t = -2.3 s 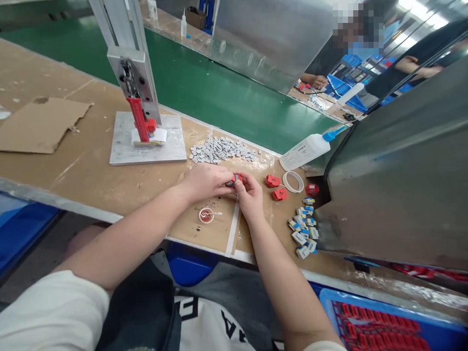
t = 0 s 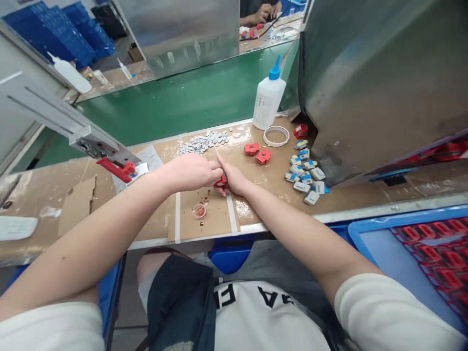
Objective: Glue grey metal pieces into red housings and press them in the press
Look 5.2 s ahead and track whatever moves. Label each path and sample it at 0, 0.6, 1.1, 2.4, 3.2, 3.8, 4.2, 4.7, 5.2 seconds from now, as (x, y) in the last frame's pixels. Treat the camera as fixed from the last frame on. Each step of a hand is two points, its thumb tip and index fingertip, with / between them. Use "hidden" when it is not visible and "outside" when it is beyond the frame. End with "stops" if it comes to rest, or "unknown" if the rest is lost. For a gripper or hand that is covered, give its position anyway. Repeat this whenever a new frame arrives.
red plastic housing: (222, 181) (221, 178) (216, 180) (188, 173) (196, 179) (198, 181) stops
thin glue applicator stick: (203, 206) (203, 206) (203, 206) (202, 208) (205, 183) (205, 175) stops
left hand: (213, 176)/(209, 180) (215, 178)/(210, 176) (219, 186)/(218, 176) (196, 177)/(194, 165) (205, 187)/(203, 170) (207, 189)/(206, 174) stops
right hand: (216, 150)/(215, 180) (217, 146)/(216, 178) (219, 148)/(207, 181) (203, 207)/(214, 209) (210, 175)/(222, 185) (208, 170)/(221, 179) (209, 169)/(222, 177) (213, 170)/(224, 177) (209, 173)/(220, 180)

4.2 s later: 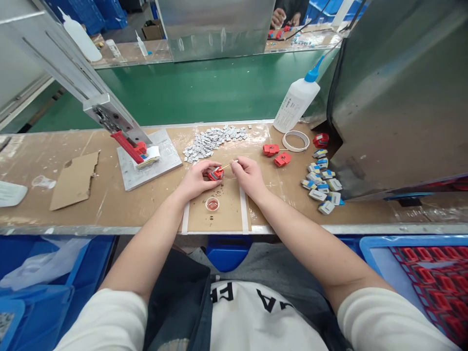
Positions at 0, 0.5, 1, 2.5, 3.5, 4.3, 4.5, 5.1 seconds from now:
red plastic housing: (214, 174) (214, 173) (215, 174) (213, 173) (191, 155) (195, 158) (196, 160) (203, 167)
thin glue applicator stick: (227, 166) (228, 167) (227, 169) (226, 169) (216, 194) (217, 201) stops
grey block with blue and yellow end: hidden hidden hidden hidden hidden (258, 157) (229, 147) (210, 164)
left hand: (222, 182)/(222, 167) (221, 181)/(221, 167) (221, 181)/(222, 169) (220, 180)/(221, 167) (205, 159)/(197, 145) (203, 159)/(205, 148) (202, 160)/(205, 153) (202, 158)/(209, 163)
right hand: (230, 161)/(241, 172) (234, 163)/(243, 172) (230, 165)/(240, 175) (229, 166)/(240, 175) (216, 191)/(225, 189) (258, 159)/(255, 151) (229, 152)/(228, 141) (209, 169)/(204, 157)

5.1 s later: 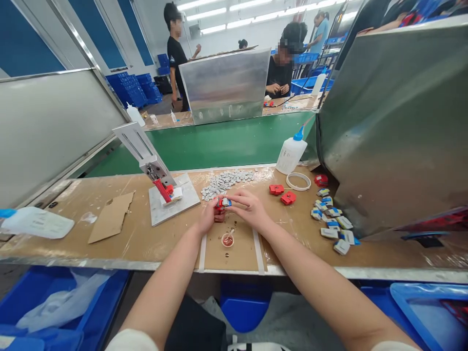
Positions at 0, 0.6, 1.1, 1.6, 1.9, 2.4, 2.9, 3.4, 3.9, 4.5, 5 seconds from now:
red plastic housing: (221, 205) (221, 205) (175, 224) (166, 225) (157, 226) (153, 215) (164, 200) (164, 193) (167, 193) stops
red plastic housing: (169, 190) (169, 190) (169, 190) (169, 190) (170, 194) (183, 230) (178, 229) stops
red press lever: (162, 191) (162, 191) (162, 191) (124, 144) (137, 144) (137, 144) (137, 144) (137, 144) (134, 144) (157, 199) (163, 198)
left hand: (219, 197)/(225, 202) (217, 197)/(227, 198) (166, 222)/(184, 222) (170, 222)/(177, 225) (147, 221)/(165, 222) (146, 206)/(158, 214) (165, 196)/(169, 200) (170, 198)/(167, 190) (173, 196)/(173, 190) stops
right hand: (226, 207)/(222, 197) (226, 207)/(223, 199) (180, 205)/(176, 201) (135, 147)/(130, 150) (159, 188)/(169, 183) (171, 227)/(175, 214) (161, 204)/(168, 196) (162, 199)/(169, 192) (122, 141)/(128, 126) (149, 204)/(145, 203) (163, 205)/(152, 208)

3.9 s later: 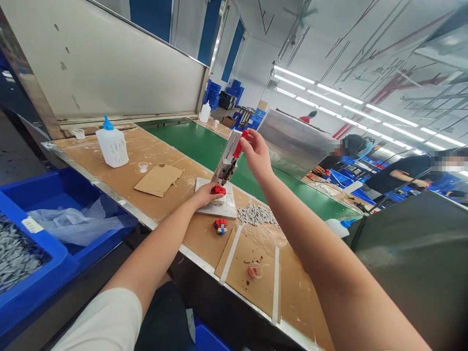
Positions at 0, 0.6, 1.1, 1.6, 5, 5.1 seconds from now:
red press lever: (241, 144) (236, 195) (232, 196) (230, 190) hidden hidden
right hand: (244, 140)/(247, 131) (232, 196)/(229, 193) (230, 202)/(224, 199) (229, 205)/(221, 203) unknown

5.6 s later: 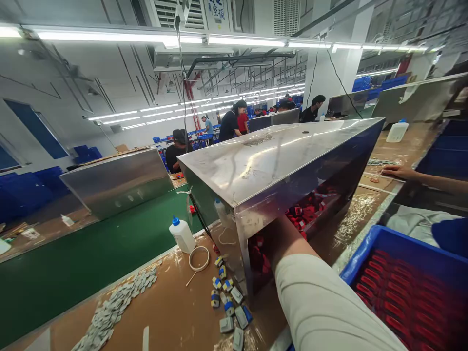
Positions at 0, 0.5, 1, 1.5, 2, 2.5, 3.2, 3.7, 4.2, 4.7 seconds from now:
red plastic housing: hidden hidden outside (172, 319) stops

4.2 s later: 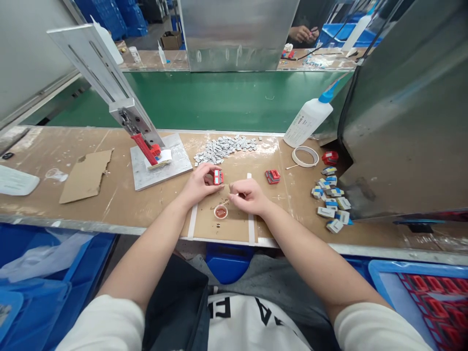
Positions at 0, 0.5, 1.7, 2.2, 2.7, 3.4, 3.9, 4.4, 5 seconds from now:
red plastic housing: (216, 177) (197, 162) (210, 170) (208, 172) (208, 172) (209, 171) (205, 172) (206, 177) (208, 177)
left hand: (225, 186)/(222, 171) (209, 167)/(200, 154) (221, 178)/(215, 164) (212, 179)/(211, 166) (209, 174)/(211, 167) (211, 174)/(210, 168) (207, 176)/(208, 167) (211, 182)/(211, 173) (211, 181)/(211, 173)
right hand: (226, 196)/(243, 201) (220, 162)/(219, 164) (216, 164)/(220, 170) (216, 172)/(217, 176) (215, 174)/(216, 178) (215, 174)/(217, 177) (212, 181)/(214, 185) (212, 184)/(216, 190) (213, 184)/(216, 190)

